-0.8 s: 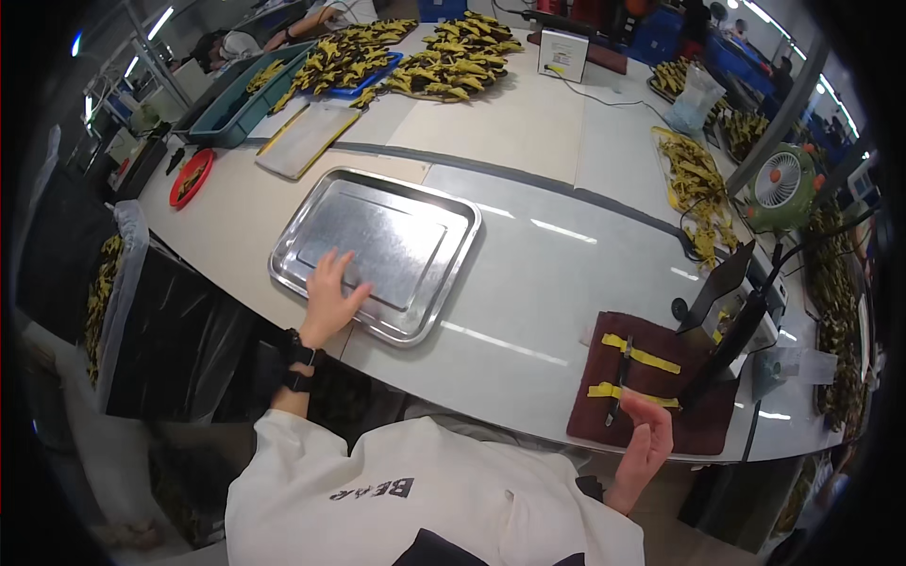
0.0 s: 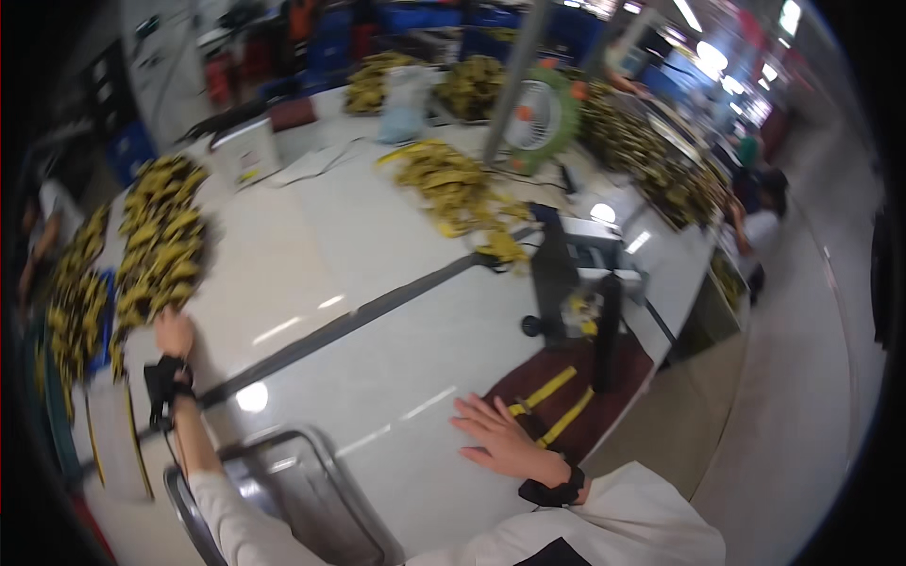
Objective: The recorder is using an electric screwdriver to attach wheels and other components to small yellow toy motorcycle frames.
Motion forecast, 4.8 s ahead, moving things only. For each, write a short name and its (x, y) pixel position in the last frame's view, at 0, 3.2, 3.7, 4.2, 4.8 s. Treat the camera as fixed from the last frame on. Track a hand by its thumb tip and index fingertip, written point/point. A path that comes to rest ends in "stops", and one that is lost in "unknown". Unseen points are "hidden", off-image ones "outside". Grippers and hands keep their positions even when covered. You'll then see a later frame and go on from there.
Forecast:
pile of yellow toy motorcycles: (159, 266) (397, 365) stops
black electric screwdriver: (607, 333) (607, 333) (607, 333) (607, 333) (626, 338)

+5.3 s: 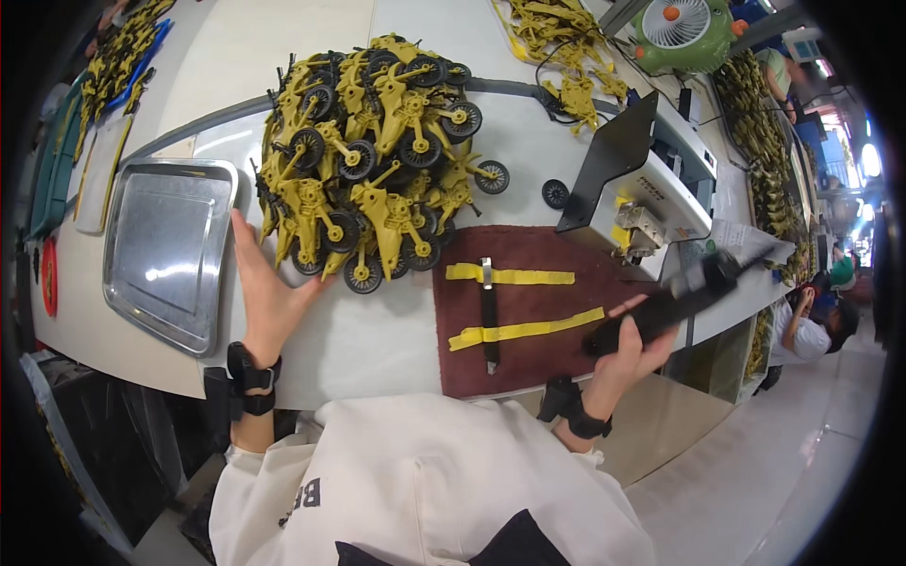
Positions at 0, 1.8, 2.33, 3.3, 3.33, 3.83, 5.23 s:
black electric screwdriver: (668, 304) (685, 305) (740, 264) (670, 336) (664, 332) (638, 293) (616, 267)
yellow toy motorcycle: (304, 209) (528, 314) (515, 312) (519, 300) stops
left hand: (323, 270)/(245, 209) (466, 344)/(465, 268) (508, 347)/(527, 269) (506, 339)/(523, 259) stops
right hand: (631, 316)/(663, 292) (667, 293)/(698, 270) (783, 285)/(764, 219) (702, 410)/(717, 269) (684, 425)/(711, 277) (655, 377)/(659, 255) (606, 321)/(612, 219)

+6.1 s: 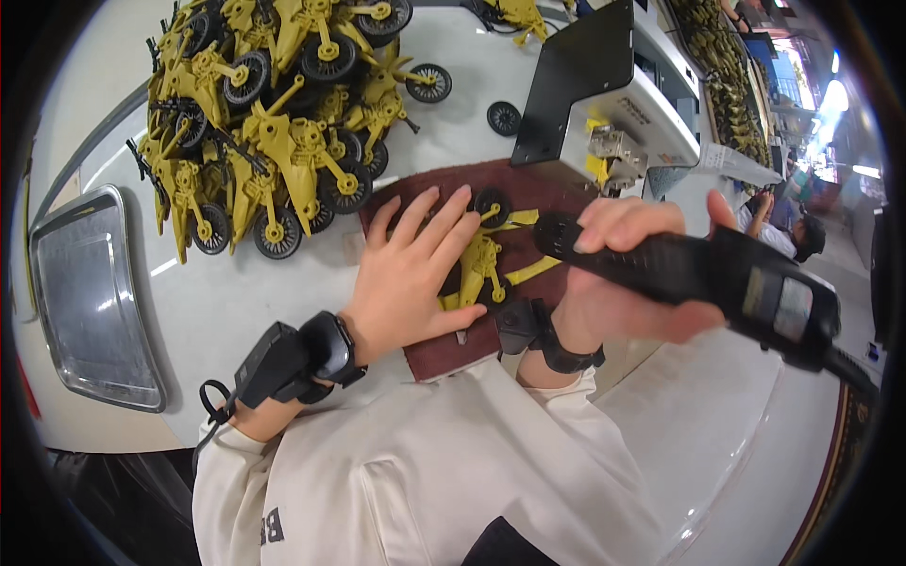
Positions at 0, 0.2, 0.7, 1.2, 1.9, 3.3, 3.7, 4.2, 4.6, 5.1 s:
black electric screwdriver: (687, 276) (675, 232) (758, 301) (667, 359) (761, 280) (696, 357) (670, 279) (664, 251) (768, 276) (688, 320)
yellow toy motorcycle: (476, 258) (477, 257) (479, 260) (474, 246) (482, 248) (481, 246) (340, 336) (90, 331) stops
yellow toy motorcycle: (297, 153) (297, 153) (297, 153) (297, 153) (297, 153) (297, 153) (297, 153) (297, 153) (444, 314) (479, 253)
left hand: (472, 302)/(474, 214) (469, 305)/(478, 218) (476, 300)/(488, 215) (468, 296)/(476, 198) (475, 297)/(482, 203) (474, 294)/(479, 194) (349, 385)/(267, 290) (334, 238)/(326, 79) (447, 242)/(475, 201) (470, 309)/(490, 211)
right hand: (719, 361)/(722, 190) (717, 283)/(679, 149) (786, 386)/(813, 254) (672, 437)/(720, 282) (796, 342)/(798, 223) (714, 426)/(761, 301) (665, 269)/(691, 226) (666, 247)/(680, 196) (809, 324)/(810, 229) (699, 401)/(734, 241)

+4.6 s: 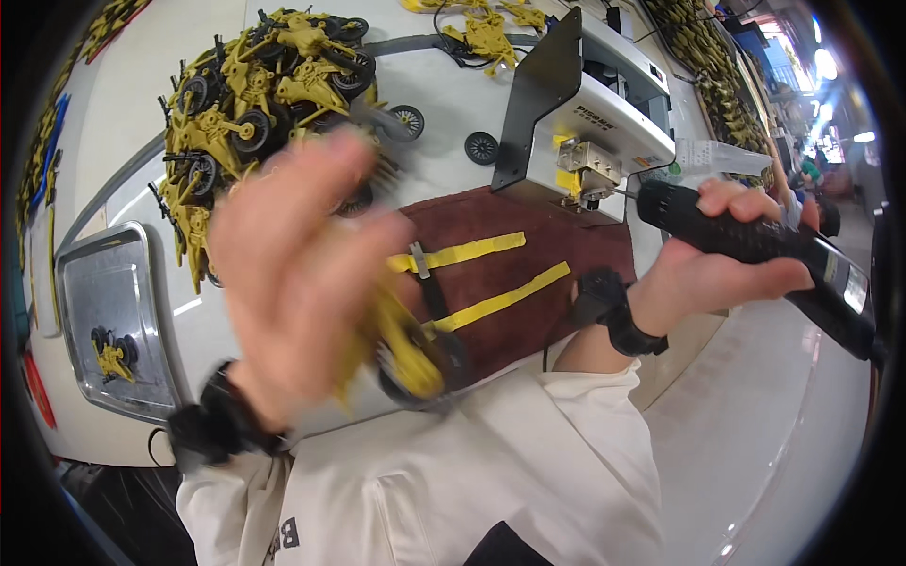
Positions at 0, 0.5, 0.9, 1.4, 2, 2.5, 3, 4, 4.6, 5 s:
black electric screwdriver: (757, 255) (663, 316) (620, 273) (743, 247) (601, 273) (580, 273) (690, 288) (604, 197) (737, 258) (638, 347)
yellow toy motorcycle: (389, 325) (463, 279) stops
left hand: (393, 263)/(395, 221) (461, 334)/(466, 237) stops
right hand: (809, 296)/(798, 192) (684, 404)/(704, 222) (599, 347)/(592, 198) (797, 271)/(777, 178) (605, 356)/(613, 174) (534, 333)/(606, 188) (761, 360)/(743, 216) (637, 196)/(597, 117) (811, 297)/(785, 194) (651, 446)/(684, 266)

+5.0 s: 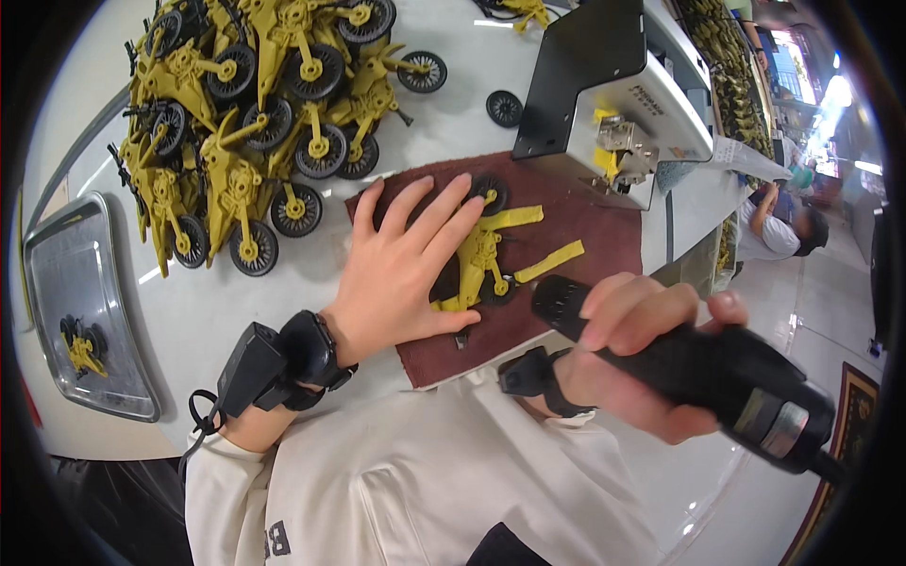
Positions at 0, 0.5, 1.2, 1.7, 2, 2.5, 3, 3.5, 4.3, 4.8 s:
black electric screwdriver: (687, 365) (666, 358) (666, 333) (725, 327) (644, 385) (622, 414) (717, 314) (703, 310) (760, 263) (696, 347)
yellow toy motorcycle: (476, 252) (475, 254) (474, 254) (480, 256) (475, 256) (482, 255) (98, 352) (87, 319) stops
yellow toy motorcycle: (160, 207) (160, 207) (160, 207) (160, 207) (160, 207) (160, 207) (160, 207) (162, 204) (459, 257) (477, 260)
left hand: (466, 313)/(478, 204) (462, 310)/(477, 204) (459, 312)/(475, 206) (464, 315)/(483, 206) (456, 309)/(477, 205) (467, 307)/(478, 202) (117, 372)/(49, 334) (162, 262)/(152, 148) (434, 332)/(486, 242) (473, 313)/(472, 208)
right hand: (687, 462)/(739, 290) (647, 415)/(703, 281) (666, 407)/(667, 276) (763, 406)/(778, 256) (641, 476)/(703, 298) (503, 455)/(584, 343) (762, 350)/(753, 276) (745, 336)/(738, 263) (803, 274)/(781, 192) (708, 408)/(735, 269)

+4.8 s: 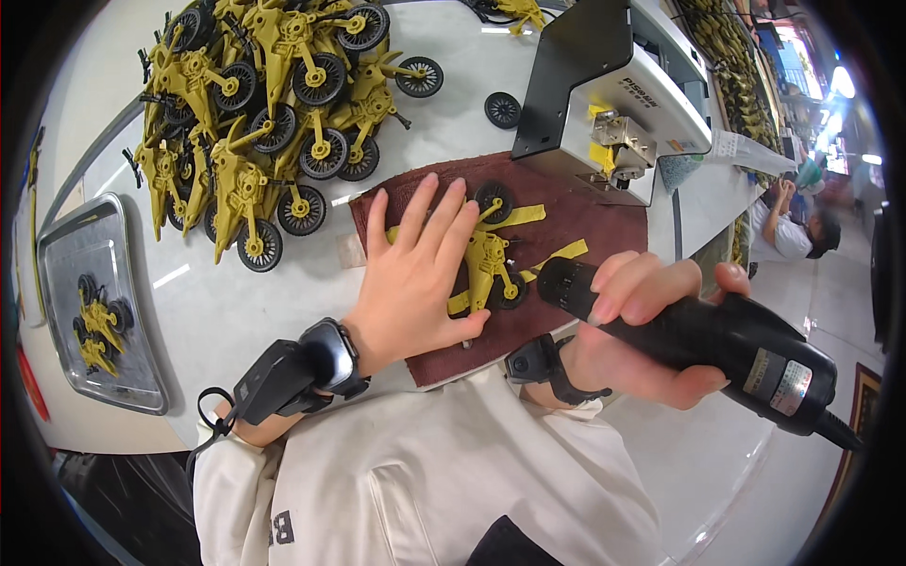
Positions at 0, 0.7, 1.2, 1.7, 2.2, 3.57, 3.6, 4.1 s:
black electric screwdriver: (694, 337) (665, 289) (764, 186) (662, 278) (775, 298) (714, 241) (722, 246) (728, 283)
left hand: (476, 310)/(471, 206) (464, 310)/(492, 221) (461, 314)/(484, 225) (469, 307)/(476, 207) stops
right hand: (707, 400)/(733, 255) (658, 363)/(652, 210) (803, 170)/(779, 128) (671, 373)/(658, 163) (827, 380)/(833, 234) (771, 307)/(754, 159) (780, 314)/(772, 170) (781, 374)/(778, 194)

